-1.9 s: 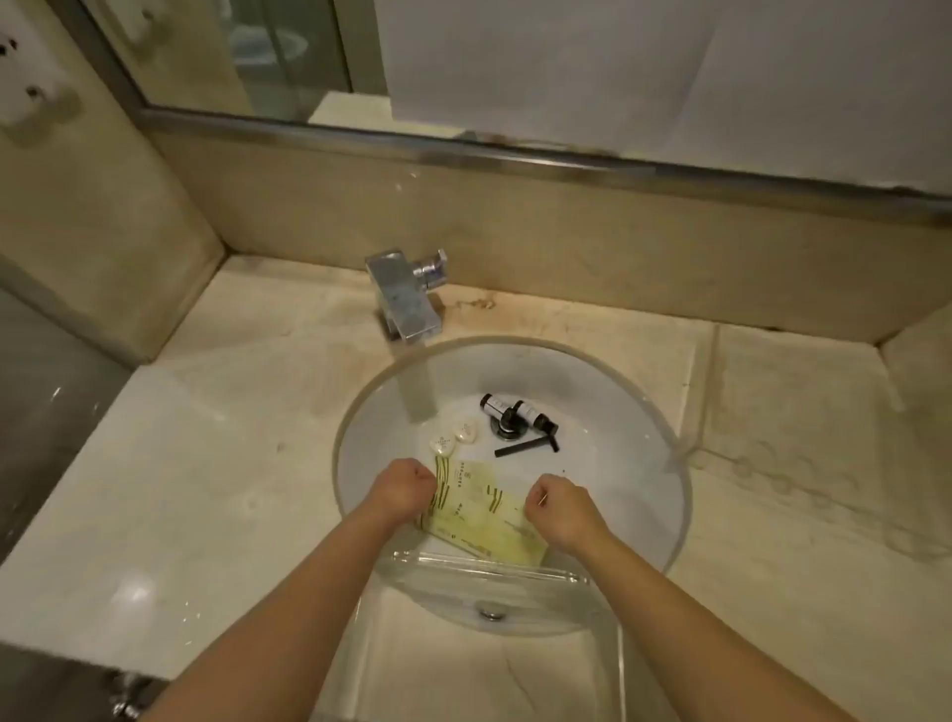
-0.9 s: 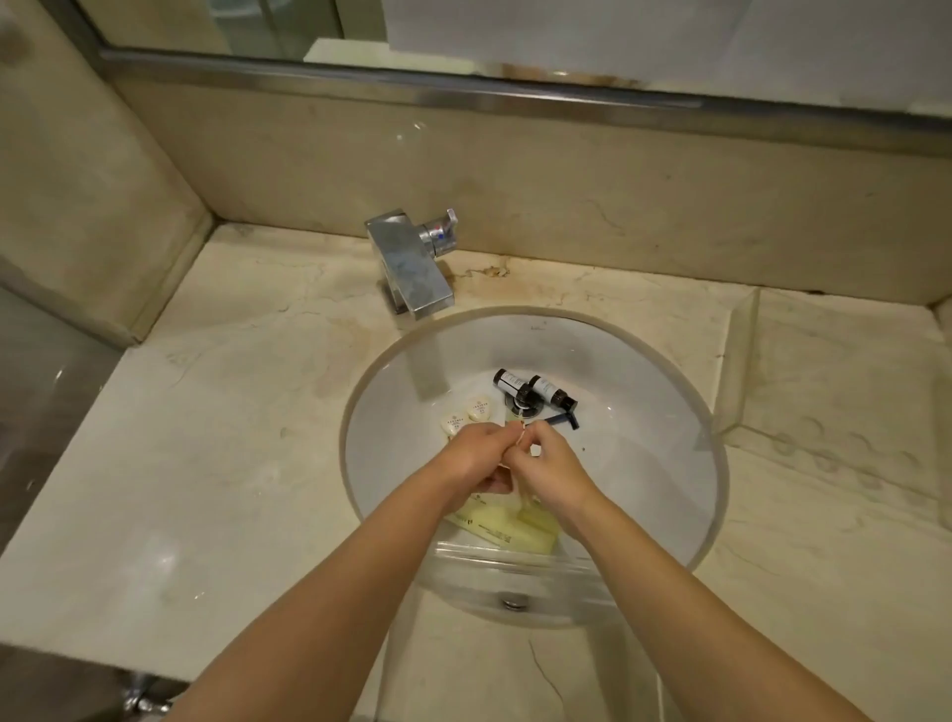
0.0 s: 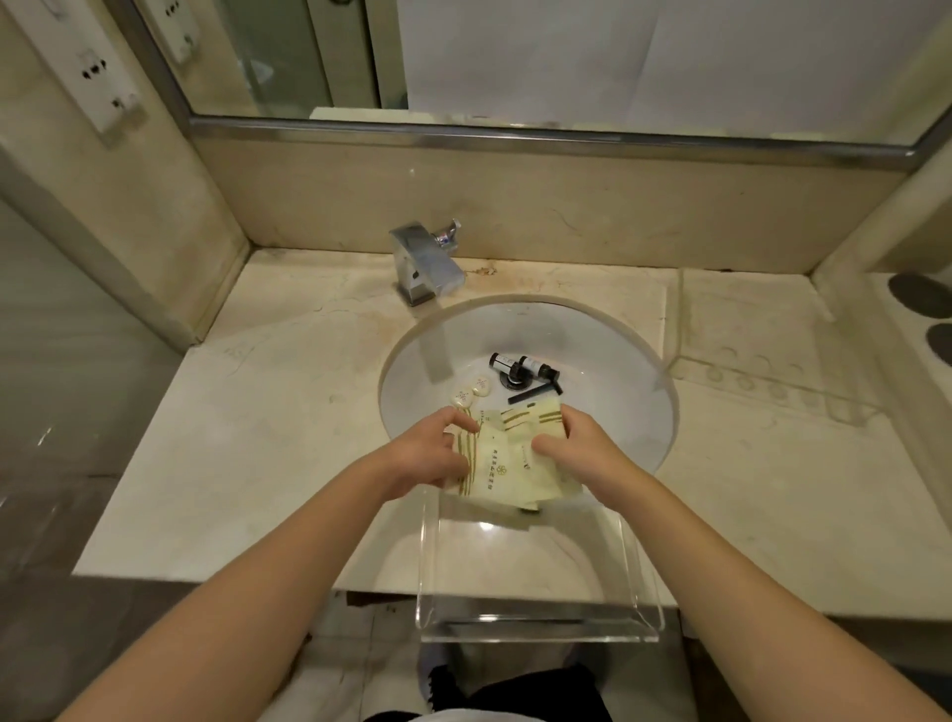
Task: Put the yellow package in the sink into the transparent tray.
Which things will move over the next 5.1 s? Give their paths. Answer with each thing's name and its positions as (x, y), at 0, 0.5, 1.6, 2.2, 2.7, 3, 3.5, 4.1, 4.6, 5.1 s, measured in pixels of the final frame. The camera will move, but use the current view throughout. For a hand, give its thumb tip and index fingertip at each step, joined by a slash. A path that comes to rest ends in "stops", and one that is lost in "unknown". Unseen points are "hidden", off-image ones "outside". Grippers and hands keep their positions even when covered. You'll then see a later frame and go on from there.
square yellow packet: (488, 467) (487, 568) (481, 590) (480, 590) (480, 590) (480, 590) (480, 590) (480, 590) (480, 590) hidden
square yellow packet: (537, 444) (552, 555) (554, 596) (574, 590) (574, 590) (574, 590) (574, 590) (574, 590) (574, 590) hidden
square yellow packet: hidden (485, 436) (485, 436) (485, 436) (485, 436) (488, 435) (479, 442) (469, 403) (488, 475) (485, 587)
square yellow packet: hidden hidden hidden hidden hidden hidden (500, 422) (527, 386) (563, 444) (567, 572)
left hand: (463, 470)/(477, 440) (461, 542)/(476, 534) (469, 591)/(483, 546) (477, 439)/(474, 438) (479, 430)/(468, 405) (474, 436)/(472, 420) (463, 417)/(461, 415) (440, 388)/(439, 376) (460, 454)/(472, 442) (459, 553)/(469, 551)
right hand: (536, 447)/(526, 430) (546, 592)/(563, 558) (538, 572)/(537, 554) (559, 454)/(561, 462) (522, 424)/(520, 425) (508, 426)/(502, 419) (501, 430)/(512, 422) (551, 384)/(540, 374) (589, 448)/(568, 410) (587, 544)/(579, 542)

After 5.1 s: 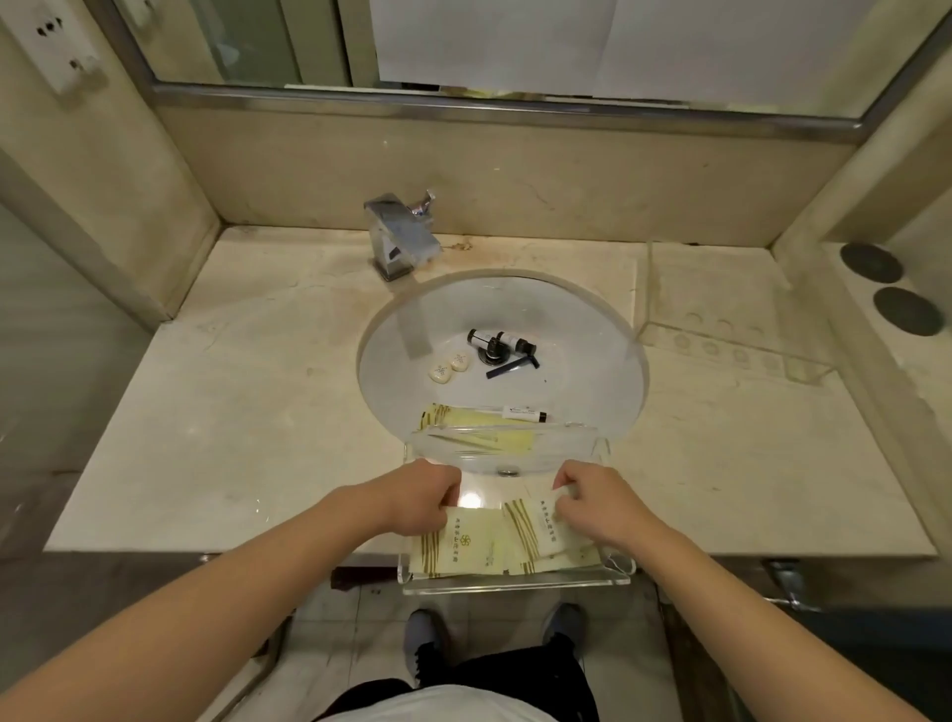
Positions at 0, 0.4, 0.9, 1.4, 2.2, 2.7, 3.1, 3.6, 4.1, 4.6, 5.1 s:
long yellow packet: (480, 427) (480, 427) (480, 427) (480, 427) (473, 424) (471, 417) (473, 395) (481, 412) (491, 479) (484, 486) (487, 496)
left hand: (439, 510)/(450, 508) (461, 532)/(464, 504) (466, 541)/(470, 503) (436, 393)/(439, 388) (429, 404)/(426, 398) (429, 411)/(436, 401) (426, 387)/(439, 376) (430, 411)/(437, 397) (424, 465)/(442, 463) (433, 467)/(444, 455) (438, 488)/(445, 474)
right hand: (562, 497)/(555, 496) (534, 533)/(517, 499) (516, 551)/(518, 500) (531, 398)/(527, 404) (503, 434)/(494, 421) (498, 437)/(498, 423) (496, 404)/(488, 388) (493, 442)/(508, 405) (510, 499)/(521, 464) (493, 501)/(495, 460) (501, 503)/(501, 466)

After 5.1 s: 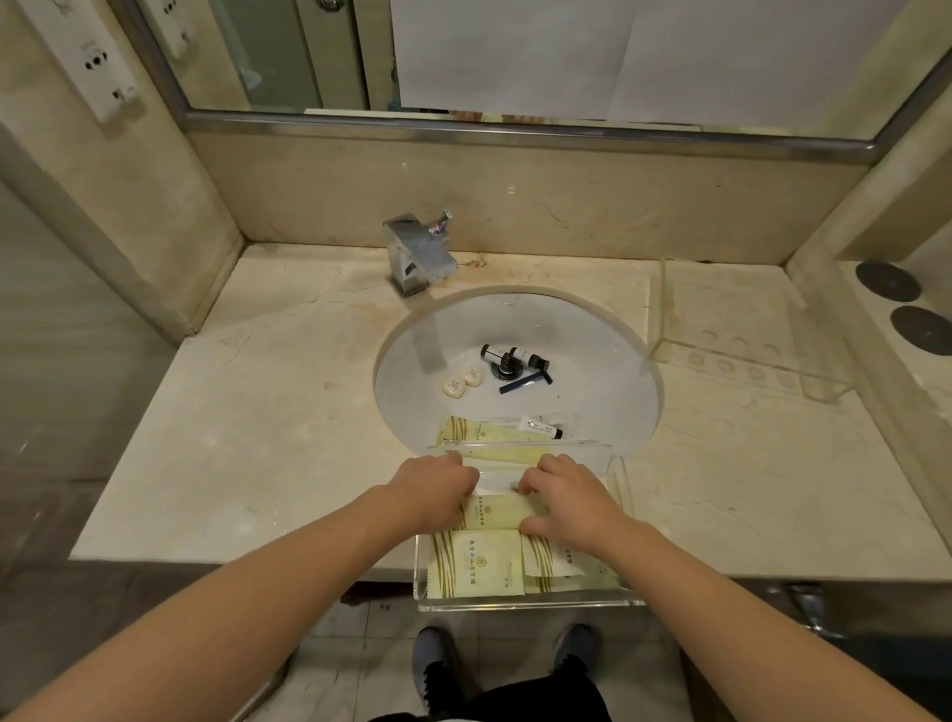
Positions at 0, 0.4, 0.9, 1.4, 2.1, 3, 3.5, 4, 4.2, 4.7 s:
long yellow packet: (488, 436) (488, 436) (488, 436) (485, 442) (489, 460) (488, 405) (493, 475) (495, 478) stops
left hand: (453, 503)/(459, 489) (458, 428)/(462, 431) (431, 408)/(439, 412) (441, 430)/(438, 414) (449, 439)/(452, 426) (453, 399)/(463, 395) (458, 455)/(461, 456) (444, 475)/(438, 454) (447, 474)/(438, 453) (449, 481)/(434, 448)
right hand: (515, 519)/(515, 482) (528, 440)/(535, 438) (532, 431)/(535, 427) (511, 447)/(509, 438) (519, 469)/(520, 466) (513, 413)/(507, 382) (519, 489)/(514, 451) (530, 508)/(529, 469) (546, 494)/(551, 480) (544, 495)/(545, 487)

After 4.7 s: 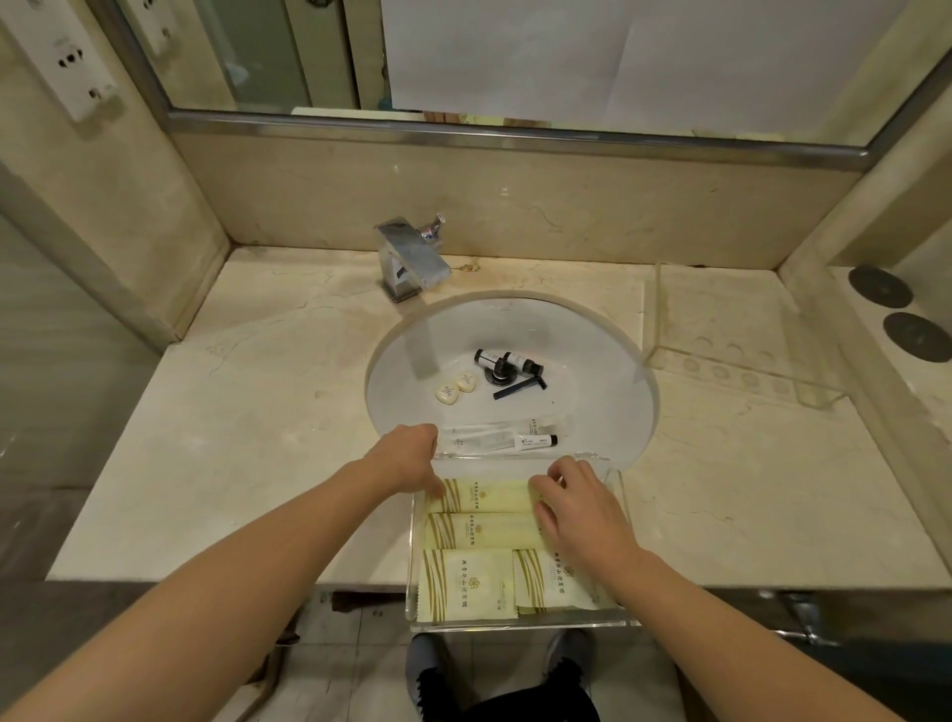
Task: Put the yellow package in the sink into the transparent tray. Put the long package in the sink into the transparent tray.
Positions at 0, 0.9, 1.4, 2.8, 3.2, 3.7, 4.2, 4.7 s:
long white translucent packets: (492, 436) (492, 436) (492, 436) (492, 436) (492, 436) (500, 431) (500, 432) (496, 409)
left hand: (444, 493)/(428, 460) (442, 485)/(421, 459) (456, 507)/(426, 459) (448, 432)/(428, 437) (451, 425)/(436, 436) (461, 414)/(443, 417) (450, 445)/(444, 436) (454, 396)/(455, 403)
right hand: (540, 507)/(541, 499) (539, 616)/(560, 554) (537, 613)/(552, 550) (555, 442)/(559, 446) (559, 427)/(564, 418) (545, 423)/(558, 405) (549, 421)/(548, 418) (564, 385)/(564, 387)

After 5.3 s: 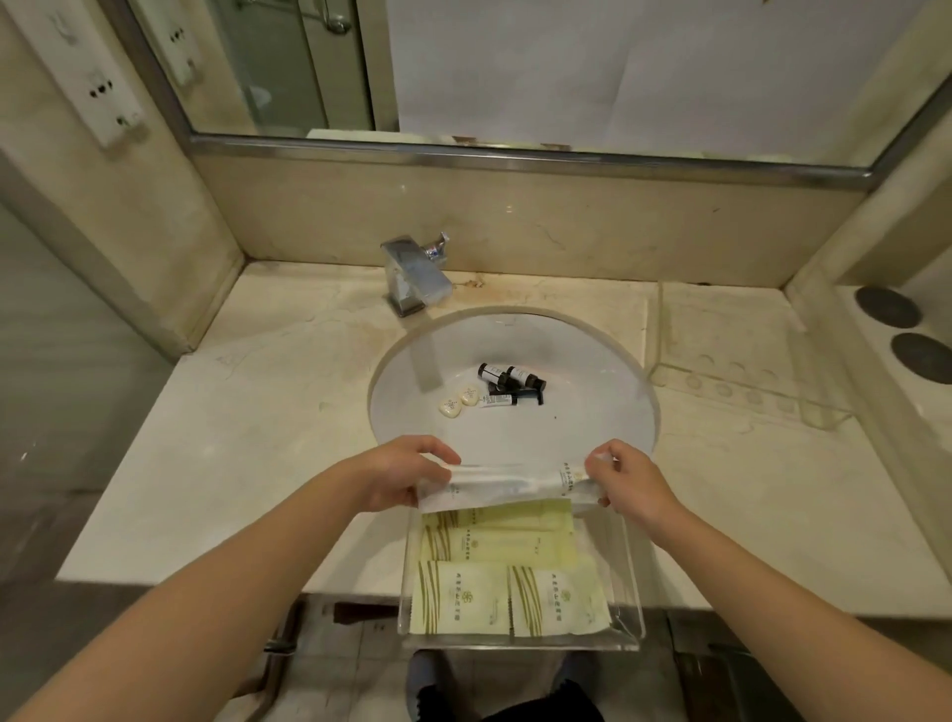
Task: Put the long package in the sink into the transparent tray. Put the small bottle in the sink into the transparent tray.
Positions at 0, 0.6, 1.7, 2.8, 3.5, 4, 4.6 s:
long white translucent packets: (506, 484) (514, 501) (509, 519) (499, 524) stops
left hand: (447, 481)/(459, 469) (447, 487)/(445, 474) (452, 499)/(452, 488) (436, 456)/(426, 448) (479, 404)/(471, 398) (481, 388)/(497, 365) (490, 386)/(486, 371)
right hand: (591, 461)/(587, 468) (592, 487)/(597, 498) (585, 522)/(580, 517) (567, 460)/(567, 459) (542, 415)/(539, 402) (531, 400)/(520, 389) (551, 377)/(548, 372)

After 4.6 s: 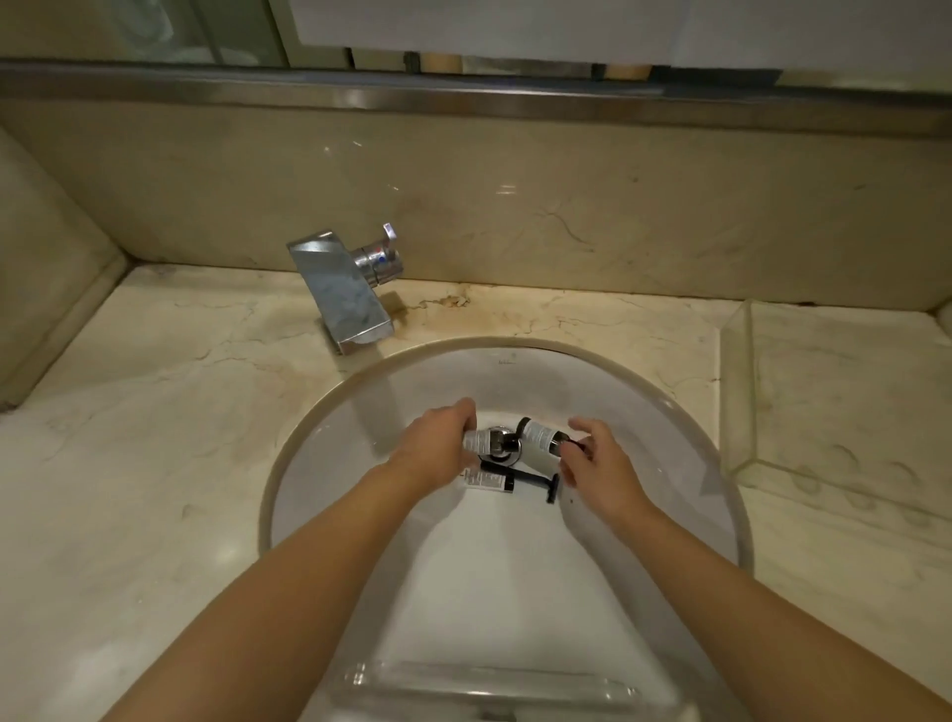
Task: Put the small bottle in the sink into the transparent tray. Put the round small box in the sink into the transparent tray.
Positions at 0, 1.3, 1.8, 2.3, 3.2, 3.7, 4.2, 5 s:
small dark bottle with white label: (485, 442) outside outside outside outside stops
small dark bottle with white label: (544, 438) outside outside outside outside stops
small round cream box: (443, 466) (443, 466) (443, 466) (443, 466) (443, 466) (443, 466) (436, 464) (440, 435)
left hand: (474, 456)/(468, 436) outside outside outside outside/(373, 707) (374, 535)/(369, 507) (413, 478)/(387, 457) (419, 487)/(414, 482)
right hand: (567, 447)/(563, 437) outside outside outside outside (472, 522)/(467, 525) (443, 463)/(455, 450) (438, 438)/(443, 430)

